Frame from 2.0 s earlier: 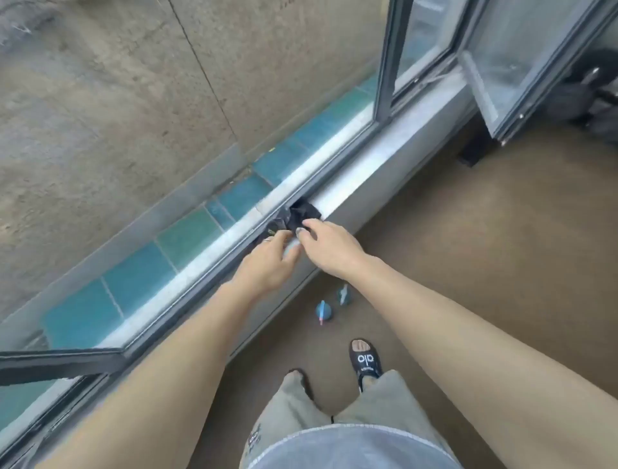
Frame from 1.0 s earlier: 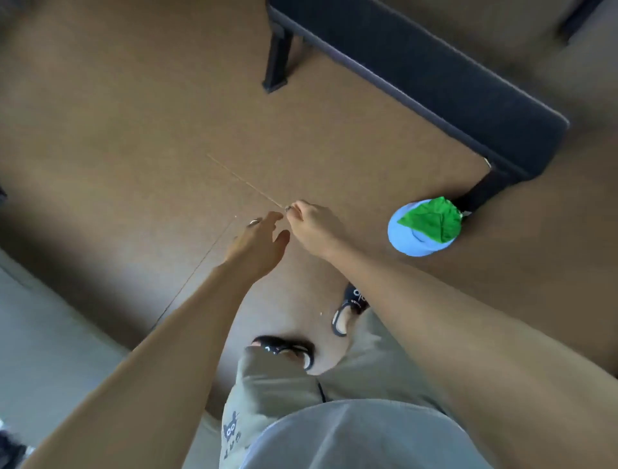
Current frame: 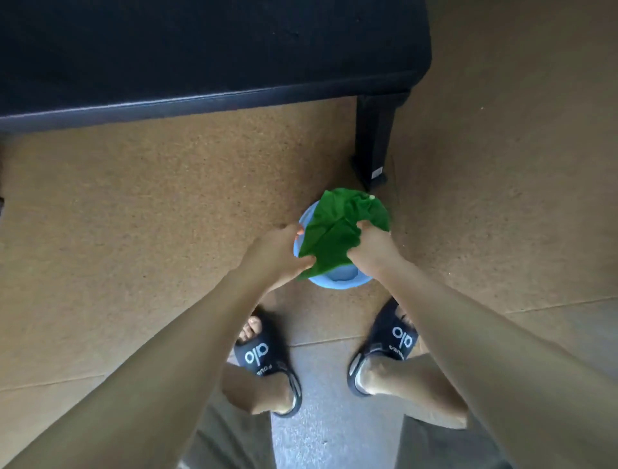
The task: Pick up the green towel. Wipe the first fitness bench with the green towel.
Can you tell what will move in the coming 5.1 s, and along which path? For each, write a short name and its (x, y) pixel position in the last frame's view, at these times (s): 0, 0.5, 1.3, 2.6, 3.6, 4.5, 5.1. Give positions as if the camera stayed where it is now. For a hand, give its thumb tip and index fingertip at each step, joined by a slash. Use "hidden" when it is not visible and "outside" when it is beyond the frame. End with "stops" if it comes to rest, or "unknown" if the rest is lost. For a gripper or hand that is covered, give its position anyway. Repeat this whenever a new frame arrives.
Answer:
green towel: (340, 230) (337, 227) (347, 202) (328, 157) (351, 22) (323, 32) (320, 50)
left hand: (314, 259)/(302, 232) (330, 245)/(325, 238) (326, 204)/(328, 174) (324, 122)/(322, 135) (222, 41)/(206, 14) (222, 54)/(207, 26) (223, 54)/(209, 27)
right hand: (356, 250)/(355, 234) (357, 228)/(356, 223) (362, 197)/(353, 179) (360, 147)/(374, 148) (337, 46)/(325, 20) (263, 30)/outside (270, 41)/(267, 4)

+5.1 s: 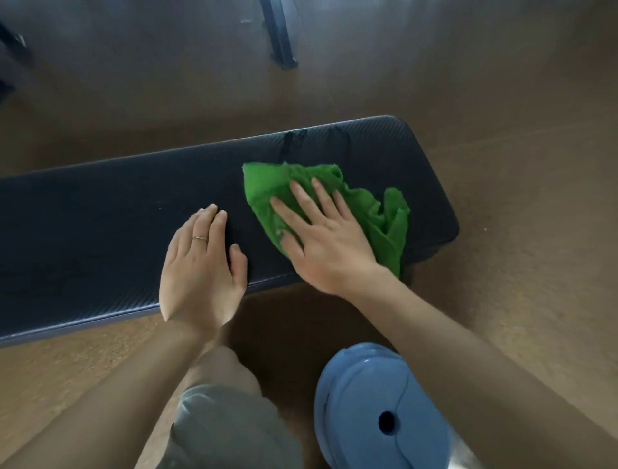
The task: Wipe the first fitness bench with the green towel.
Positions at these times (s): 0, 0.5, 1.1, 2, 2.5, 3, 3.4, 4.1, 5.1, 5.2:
green towel: (326, 208) (335, 198) (342, 167) (376, 184) (385, 202) (395, 180) (396, 188) (398, 185) (290, 227) (271, 232)
left hand: (231, 243)/(214, 215) (231, 241)/(217, 218) (258, 215)/(251, 191) (257, 213)/(251, 192) (261, 215)/(252, 191) (257, 211)/(251, 192) (253, 214)/(249, 196) (253, 212)/(249, 197) (108, 240)/(107, 231) (92, 247)/(92, 234)
right hand: (283, 225)/(277, 190) (290, 207)/(286, 174) (286, 140)/(290, 119) (346, 167)/(343, 140) (352, 206)/(359, 175) (361, 158)/(368, 133) (366, 172)/(365, 145) (365, 168)/(371, 141) (257, 224)/(264, 187) (235, 230)/(246, 193)

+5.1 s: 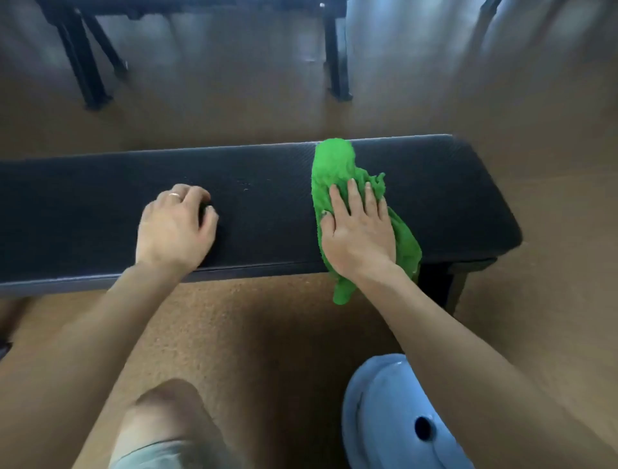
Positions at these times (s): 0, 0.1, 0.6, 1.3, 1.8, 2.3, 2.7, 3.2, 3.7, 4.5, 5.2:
green towel: (357, 218) (340, 220) (267, 216) (358, 207) (329, 208) (283, 211) (248, 207) (288, 193) (331, 197) (263, 211) (164, 234)
left hand: (204, 206)/(201, 201) (189, 212)/(189, 202) (187, 215)/(192, 202) (180, 214)/(188, 202) (173, 220)/(187, 206) (174, 220)/(187, 207) (178, 220)/(187, 208) (175, 217)/(188, 209) (175, 221)/(186, 208) (173, 219)/(185, 205) (33, 223)/(33, 206)
right hand: (330, 210)/(337, 181) (311, 213)/(321, 183) (237, 212)/(255, 184) (333, 187)/(349, 165) (299, 190)/(306, 164) (259, 191)/(264, 165) (211, 187)/(221, 161) (245, 153)/(261, 136) (300, 153)/(317, 135) (225, 199)/(237, 172) (122, 228)/(143, 196)

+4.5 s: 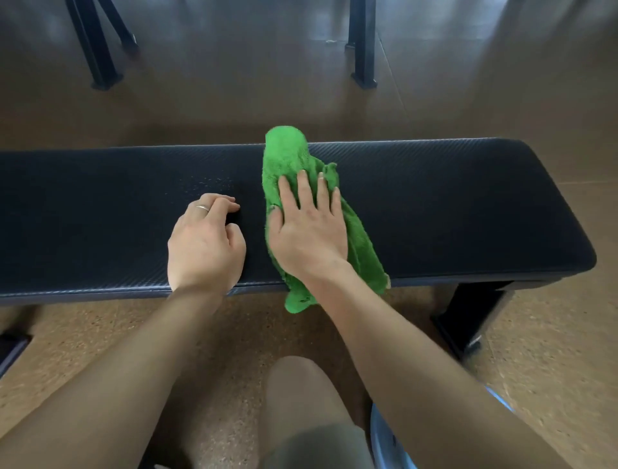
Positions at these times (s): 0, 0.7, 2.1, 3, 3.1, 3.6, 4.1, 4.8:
green towel: (314, 220) (210, 244) (156, 219) (248, 213) (228, 210) (199, 220) (44, 237) (75, 238)
left hand: (220, 229)/(231, 212) (69, 229)/(66, 210) (65, 239)/(82, 214) (59, 235)/(82, 214) (60, 237)/(83, 214) outside outside outside
right hand: (275, 207)/(286, 176) (167, 238)/(186, 201) (107, 193)/(125, 163) (216, 174)/(234, 150) (184, 174)/(209, 150) (166, 194)/(183, 166) (3, 231)/(22, 198) (38, 233)/(60, 198)

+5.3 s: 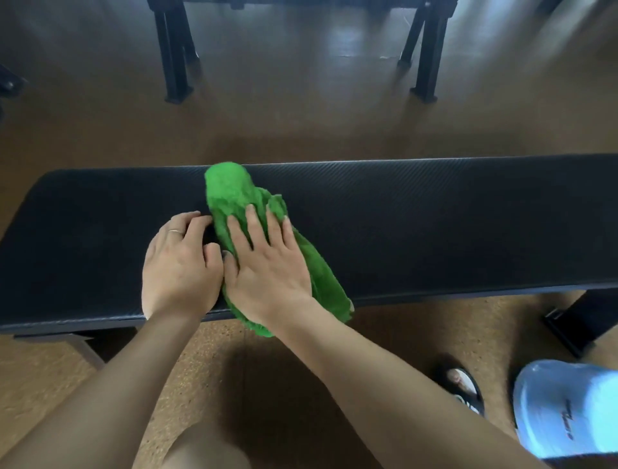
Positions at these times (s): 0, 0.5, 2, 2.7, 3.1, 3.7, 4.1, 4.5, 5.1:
green towel: (268, 250) (320, 222) (273, 249) (215, 260) (212, 257) (189, 249) (158, 223) (173, 224) (121, 259)
left hand: (204, 244)/(206, 223) (203, 242)/(205, 221) (202, 239)/(203, 221) (105, 253)/(111, 237) (106, 256)/(112, 237) (103, 257)/(109, 235) (97, 251)/(102, 234) (78, 245)/(83, 222) outside
right hand: (229, 248)/(238, 211) (283, 195)/(285, 167) (248, 253)/(243, 221) (174, 261)/(171, 226) (164, 239)/(154, 209) (133, 243)/(128, 214) (100, 197)/(95, 174) (111, 190)/(112, 164) (73, 247)/(81, 211)

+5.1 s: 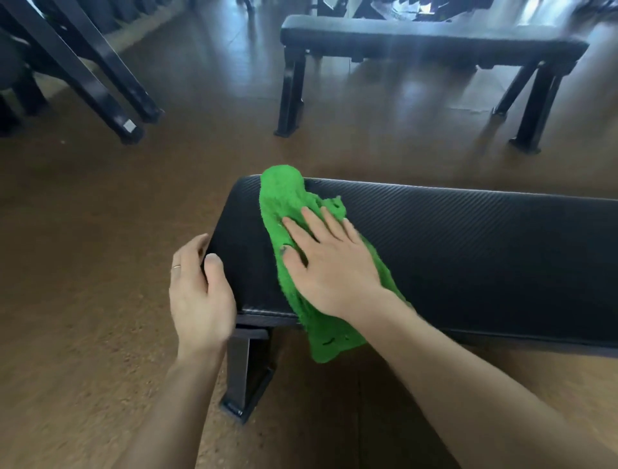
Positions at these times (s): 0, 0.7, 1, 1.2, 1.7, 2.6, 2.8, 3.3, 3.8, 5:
green towel: (321, 261) (323, 277) (276, 280) (276, 285) (266, 283) (268, 278) (287, 219) (305, 257) (257, 244) (245, 284)
left hand: (205, 256)/(207, 235) (186, 260)/(209, 233) (186, 254)/(207, 231) (180, 256)/(211, 231) (166, 263)/(203, 237) (180, 261)/(198, 244) (193, 264)/(199, 250) (193, 267)/(201, 249) (194, 267)/(206, 252) (127, 279)/(161, 263)
right hand: (289, 243)/(289, 211) (292, 283)/(285, 242) (234, 281)/(220, 249) (246, 300)/(229, 262) (213, 275)/(202, 251) (235, 271)/(222, 246) (260, 195)/(256, 180) (269, 244)/(261, 216) (204, 213)/(206, 217) (225, 325)/(200, 297)

